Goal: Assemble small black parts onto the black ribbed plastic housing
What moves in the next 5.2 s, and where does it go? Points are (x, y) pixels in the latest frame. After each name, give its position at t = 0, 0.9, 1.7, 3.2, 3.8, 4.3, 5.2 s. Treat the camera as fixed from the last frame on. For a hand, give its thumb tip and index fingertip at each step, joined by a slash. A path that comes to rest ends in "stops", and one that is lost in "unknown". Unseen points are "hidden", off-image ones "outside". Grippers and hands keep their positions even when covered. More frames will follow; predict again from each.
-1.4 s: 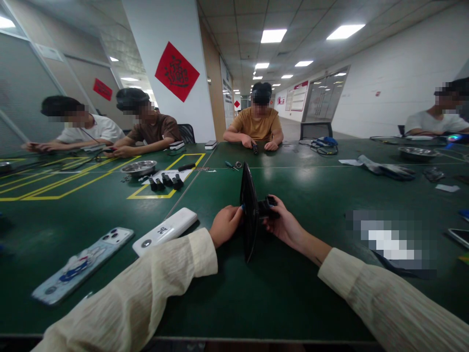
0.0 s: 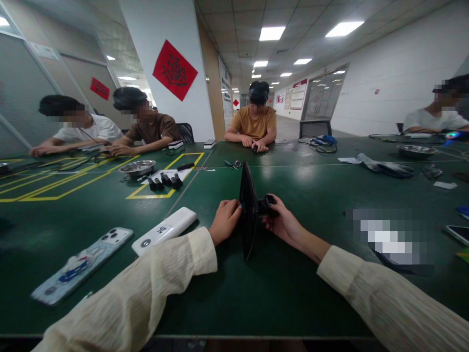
left hand: (241, 206)/(243, 212) (239, 210)/(236, 203) (243, 207)/(242, 215) (240, 209)/(243, 214) (240, 208)/(239, 221) (240, 208)/(237, 224) (240, 207)/(240, 219)

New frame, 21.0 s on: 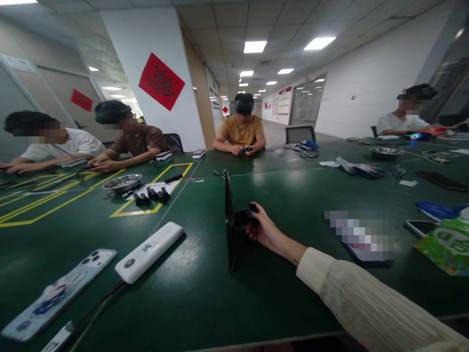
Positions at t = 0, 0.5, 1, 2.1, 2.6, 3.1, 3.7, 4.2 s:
black plastic housing with protruding bracket: (232, 220) (231, 220) (230, 222) (229, 224) (233, 225) (228, 228) (223, 241) (225, 234)
right hand: (252, 213)/(251, 204) (253, 215)/(251, 205) (251, 215)/(251, 205) (246, 215)/(251, 201) (240, 207)/(253, 195) (239, 211)/(248, 195) (226, 221)/(224, 200) (230, 218)/(229, 197)

